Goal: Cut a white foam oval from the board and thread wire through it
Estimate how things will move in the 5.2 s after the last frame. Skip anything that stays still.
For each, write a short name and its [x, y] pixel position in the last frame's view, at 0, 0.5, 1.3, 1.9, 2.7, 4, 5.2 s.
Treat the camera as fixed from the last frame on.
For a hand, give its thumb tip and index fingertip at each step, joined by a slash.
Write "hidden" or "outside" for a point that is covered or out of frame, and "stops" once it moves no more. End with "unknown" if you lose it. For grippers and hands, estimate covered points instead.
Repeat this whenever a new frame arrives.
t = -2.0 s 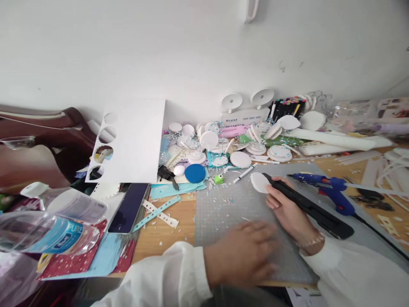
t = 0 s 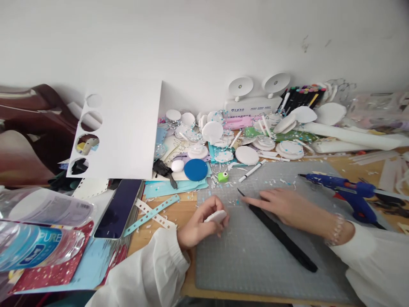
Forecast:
white foam oval: [215, 217] [211, 215] [228, 212] [230, 213] [232, 213] stops
black utility knife: [279, 233] [270, 196] [250, 223] [249, 224] [247, 224] [248, 225] [253, 222]
left hand: [227, 229]/[221, 216] [230, 240]/[219, 214] [242, 241]/[241, 209] [240, 247]/[245, 207] [242, 250]/[241, 205] [243, 257]/[247, 210] [241, 260]/[243, 208]
right hand: [268, 203]/[244, 200] [265, 201]/[259, 188] [244, 227]/[240, 217] [242, 228]/[240, 218] [242, 228]/[240, 218] [242, 230]/[241, 219] [246, 227]/[246, 220]

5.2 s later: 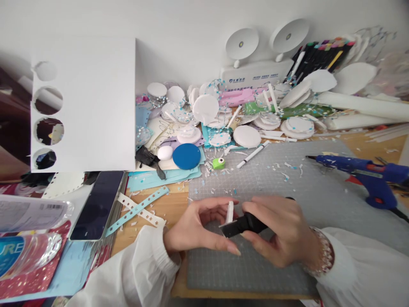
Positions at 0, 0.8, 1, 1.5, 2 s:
white foam oval: [230, 213] [226, 212] [229, 213] [229, 216] [239, 232]
black utility knife: [253, 222] [254, 216] [251, 222] [273, 183] [269, 182]
left hand: [238, 273]/[241, 204] [235, 258]/[240, 200] [238, 264]/[241, 202] [243, 253]/[237, 198] [219, 281]/[206, 294]
right hand: [244, 229]/[245, 218] [244, 225]/[244, 214] [242, 229]/[241, 216] [256, 184]/[259, 182] [245, 177]/[256, 179]

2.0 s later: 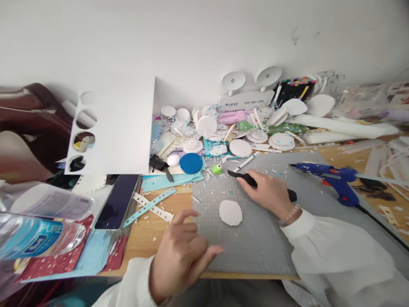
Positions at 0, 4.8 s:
black utility knife: [259, 183] [268, 178]
right hand: [240, 179]/[248, 182] [259, 236]/[254, 259]

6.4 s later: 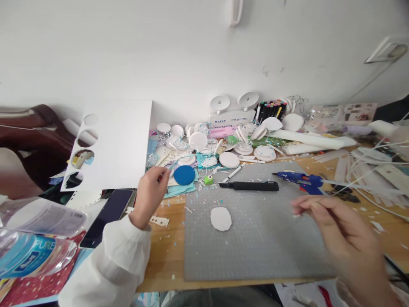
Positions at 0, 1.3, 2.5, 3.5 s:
thin wire: [323, 200] [212, 240] [228, 263] [229, 262]
left hand: [172, 172]/[171, 174] [209, 238]/[212, 284] [229, 251]/[228, 289] [224, 255]/[221, 291]
right hand: [310, 208]/[300, 212] [269, 274]/[258, 272] [231, 265]/[229, 274] [234, 260]/[231, 265]

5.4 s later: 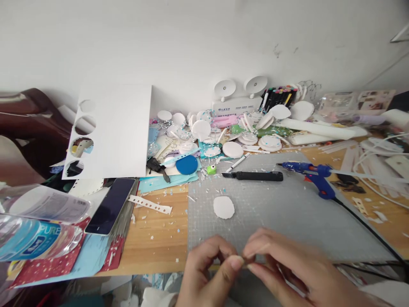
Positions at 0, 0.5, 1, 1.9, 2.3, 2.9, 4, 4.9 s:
thin wire: [245, 260] [232, 245] [228, 250] [239, 269] [234, 252] [233, 258] [224, 236] [234, 259]
left hand: [238, 259]/[235, 273] [231, 240]/[231, 267] [232, 238]/[224, 268] [241, 266]/[239, 283] [232, 258]/[236, 261] [229, 253]/[227, 275] [213, 241]/[220, 229] [230, 263]/[234, 271]
right hand: [248, 260]/[246, 272] [232, 244]/[233, 252] [239, 250]/[233, 263] [236, 252]/[239, 266] [235, 245]/[235, 258] [240, 258]/[244, 273] [238, 236]/[230, 241] [239, 254]/[242, 256]

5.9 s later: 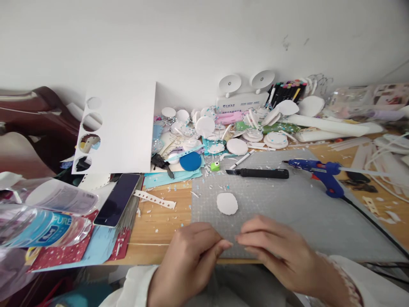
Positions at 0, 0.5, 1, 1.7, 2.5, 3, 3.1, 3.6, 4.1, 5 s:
thin wire: [234, 242] [228, 243] [228, 233] [229, 239] [227, 233] [224, 246] [224, 241] [221, 240] [226, 223] [226, 234]
left hand: [226, 240]/[221, 259] [224, 244]/[223, 253] [226, 234]/[222, 246] [220, 244]/[225, 245] [210, 245]/[222, 224] [212, 241]/[219, 246] [211, 241]/[217, 241] [208, 234]/[213, 243] [210, 235]/[222, 225] [220, 256]/[225, 241]
right hand: [252, 245]/[237, 246] [240, 260]/[236, 251] [237, 228]/[243, 240] [233, 236]/[233, 237] [232, 235]/[238, 236] [248, 243]/[236, 253] [251, 236]/[238, 241] [235, 251]/[234, 247] [241, 225]/[239, 233] [238, 233]/[234, 228]

